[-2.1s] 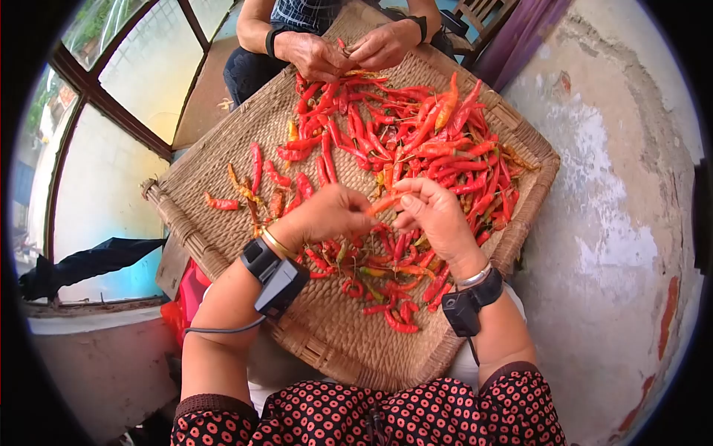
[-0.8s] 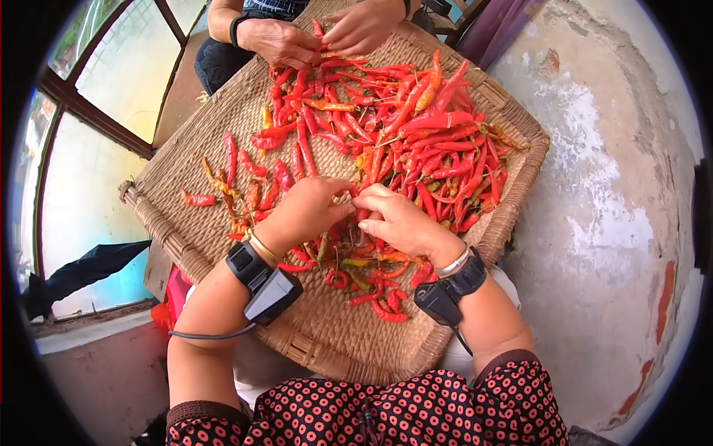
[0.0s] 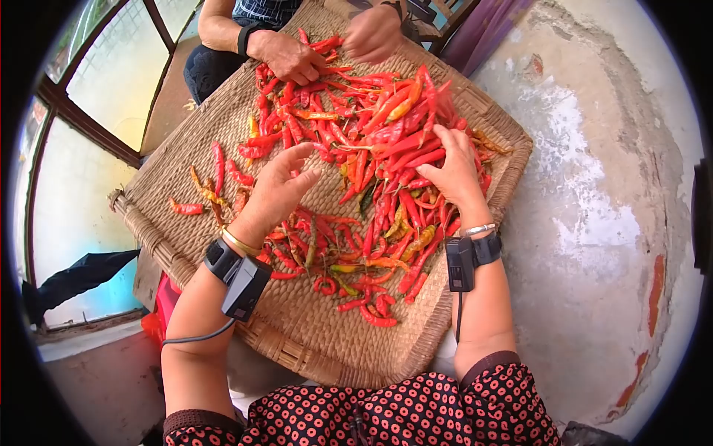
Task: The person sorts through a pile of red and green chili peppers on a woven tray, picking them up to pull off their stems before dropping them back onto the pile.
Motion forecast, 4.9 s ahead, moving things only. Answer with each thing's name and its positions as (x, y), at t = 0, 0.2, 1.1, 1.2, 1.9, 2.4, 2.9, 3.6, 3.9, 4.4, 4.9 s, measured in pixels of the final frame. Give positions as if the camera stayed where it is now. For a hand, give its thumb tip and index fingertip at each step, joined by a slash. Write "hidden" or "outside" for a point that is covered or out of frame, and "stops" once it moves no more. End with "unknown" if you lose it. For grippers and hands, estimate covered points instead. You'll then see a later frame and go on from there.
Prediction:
curved red chili: hidden hidden (373, 205) (385, 201) (369, 198) (367, 185) hidden hidden hidden hidden hidden
thick red chili: hidden hidden (339, 251) (339, 251) (339, 251) (339, 251) (339, 251) (308, 156) hidden hidden hidden
bunch of red chilies: (410, 143) (386, 151) (368, 141) (368, 141) (368, 141) (368, 141) (368, 141) (368, 141) (368, 141) (364, 151) (348, 179)
left hand: (317, 173)/(310, 146) (323, 178)/(317, 153) (330, 200)/(336, 200) (314, 179)/(319, 183) (361, 225)/(368, 198) (344, 207)/(350, 202) (330, 209)/(321, 204) (280, 143)/(287, 147) (334, 196)/(329, 171) (333, 181)/(333, 140) (327, 200)/(328, 173)
right hand: (419, 169)/(437, 126) (402, 177)/(410, 139) (354, 227)/(347, 220) (358, 219)/(350, 216) (347, 216)/(345, 218) (355, 208)/(350, 220) (355, 205)/(351, 199) (361, 202)/(361, 194) (382, 184)/(382, 176) (392, 164)/(416, 135) (354, 210)/(347, 177)

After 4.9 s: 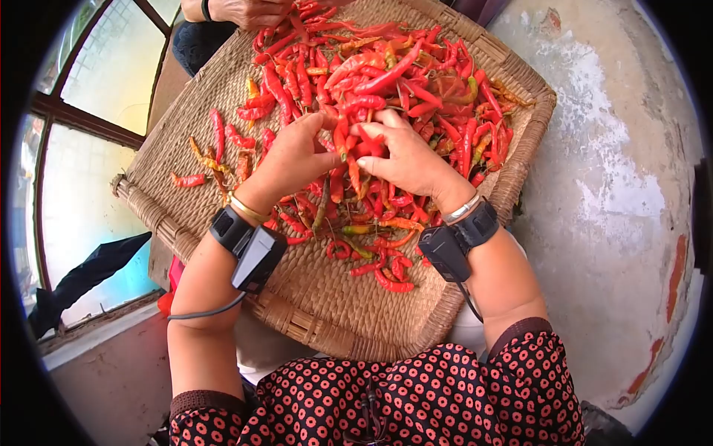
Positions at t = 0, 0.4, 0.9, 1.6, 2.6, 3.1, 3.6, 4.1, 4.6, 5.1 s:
bunch of red chilies: (354, 132) (313, 165) (322, 165) (322, 165) (322, 165) (322, 165) (322, 165) hidden hidden hidden
left hand: (333, 156)/(333, 127) (284, 157)/(288, 141) (338, 183)/(337, 172) (366, 221)/(375, 207) (386, 235)/(400, 219) (389, 283)/(395, 270) (403, 194)/(404, 178) (418, 233)/(429, 219) (386, 207)/(387, 204) (374, 191)/(369, 142)
right hand: (362, 165)/(354, 130) (345, 219)/(322, 181) (390, 176)/(382, 168) (401, 180)/(395, 164) (395, 153)/(395, 146) (400, 146)/(400, 141) (410, 140)/(412, 134) (408, 140)/(409, 132) (392, 174)/(379, 163) (404, 160)/(392, 146)

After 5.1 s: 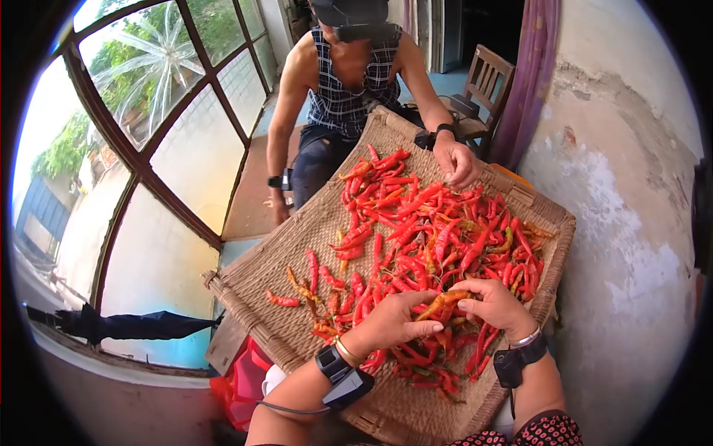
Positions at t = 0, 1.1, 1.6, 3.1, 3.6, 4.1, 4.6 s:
left hand: (438, 326)/(435, 292) (373, 249)/(376, 241) (425, 326)/(426, 310) (423, 295)/(426, 293) (421, 326)/(425, 306) (426, 314)/(425, 299) (404, 290)/(396, 269)
right hand: (458, 304)/(450, 294) (432, 335)/(431, 311) (440, 321)/(443, 314) (452, 281)/(439, 286) (434, 331)/(437, 314) (445, 293)/(443, 297) (433, 313)/(434, 301)

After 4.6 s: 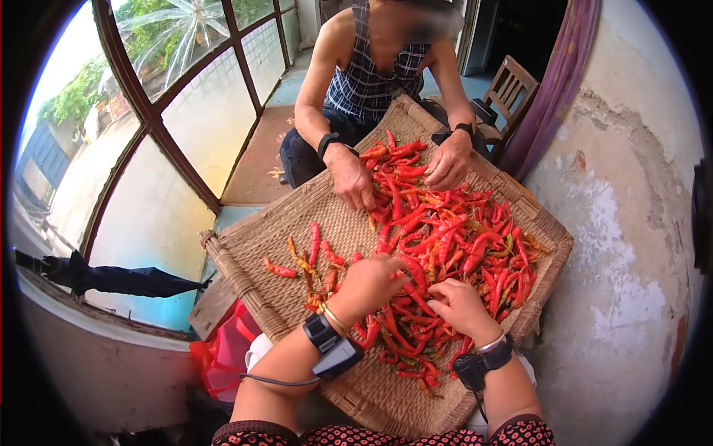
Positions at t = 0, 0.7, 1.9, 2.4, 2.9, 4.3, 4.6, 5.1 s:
slender red chili: hidden hidden (423, 306) (345, 208) (339, 224) (339, 224) (339, 224) hidden
left hand: (405, 276)/(401, 254) (401, 309)/(398, 303) (410, 305)/(413, 293) (347, 205)/(358, 207) (377, 266)/(381, 262) (390, 319)/(400, 304) (367, 299)/(367, 293) (405, 297)/(410, 283)
right hand: (429, 304)/(431, 292) (425, 328)/(423, 311) (439, 305)/(432, 305) (429, 298)/(422, 293) (424, 301)/(420, 295) (431, 295)/(432, 286) (427, 307)/(426, 288) (425, 305)/(422, 299)

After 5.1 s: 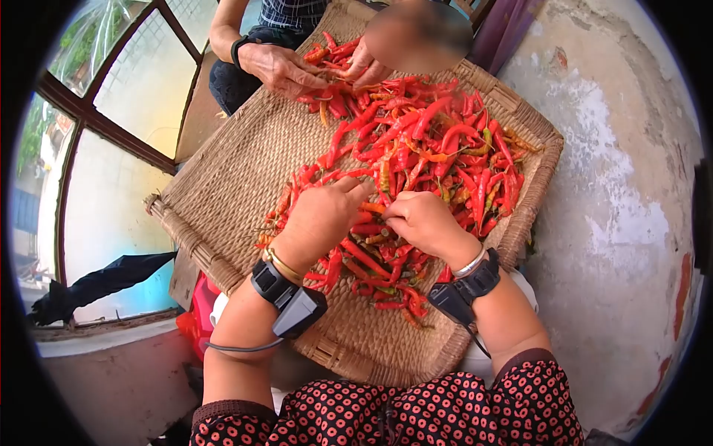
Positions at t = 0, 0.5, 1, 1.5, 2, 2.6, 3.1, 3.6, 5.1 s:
large pointed red chili: hidden hidden hidden hidden (313, 153) (292, 146) (319, 159) hidden hidden
orange chili with long stem: hidden hidden hidden hidden hidden (373, 261) (373, 283) (380, 266) (406, 223)
left hand: (363, 215)/(366, 197) (306, 136)/(311, 133) (331, 208)/(331, 190) (331, 204)/(334, 201) (316, 147)/(320, 155) (286, 130)/(295, 133) (320, 149)/(327, 154) (344, 163)/(352, 156) (291, 133)/(301, 129)
right hand: (391, 222)/(387, 215) (410, 188)/(397, 178) (428, 170)/(440, 141) (418, 177)/(421, 168) (374, 255)/(367, 247) (378, 233)/(369, 237) (363, 270)/(358, 264) (378, 233)/(370, 233) (415, 182)/(398, 184)

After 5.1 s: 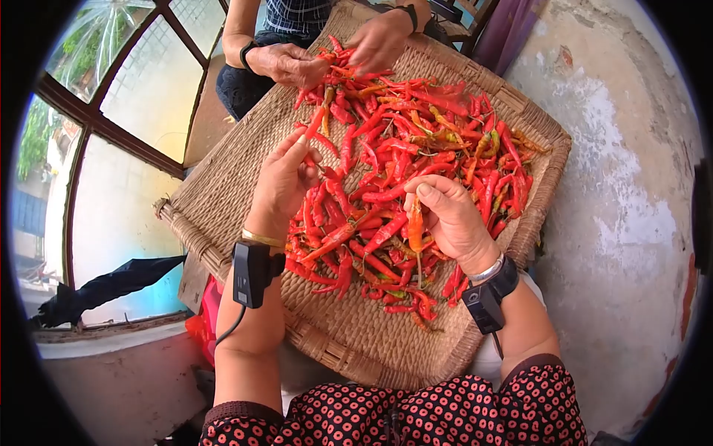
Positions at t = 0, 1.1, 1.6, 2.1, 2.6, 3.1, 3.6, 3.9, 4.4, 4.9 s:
orange chili with long stem: (416, 226) (399, 242) (400, 214) (315, 136) (315, 136) hidden hidden hidden hidden hidden
thin curved red chili: hidden (304, 135) (298, 158) (298, 158) (298, 158) (298, 158) (298, 158) hidden hidden hidden
plump red chili: (385, 232) (385, 232) (385, 232) (385, 232) (385, 232) (389, 235) (325, 139) hidden hidden hidden
short brownish-orange chili: hidden hidden hidden hidden hidden hidden hidden hidden (384, 245) (378, 229)
left hand: (299, 137)/(309, 134) (332, 168)/(330, 159) (404, 227)/(406, 223) (348, 167)/(346, 158) (364, 177)/(363, 173) (358, 195)/(357, 190) (330, 161)/(338, 168) (349, 235)/(341, 225) (342, 221)/(337, 213) (376, 243)/(379, 243)
right hand: (424, 185)/(407, 187) (391, 215)/(381, 217) (414, 188)/(405, 189) (404, 208)/(404, 194) (404, 202)/(400, 197) (404, 231)/(407, 223) (398, 210)/(392, 201) (395, 244)/(403, 231) (386, 254)/(384, 251) (383, 247)/(364, 228)

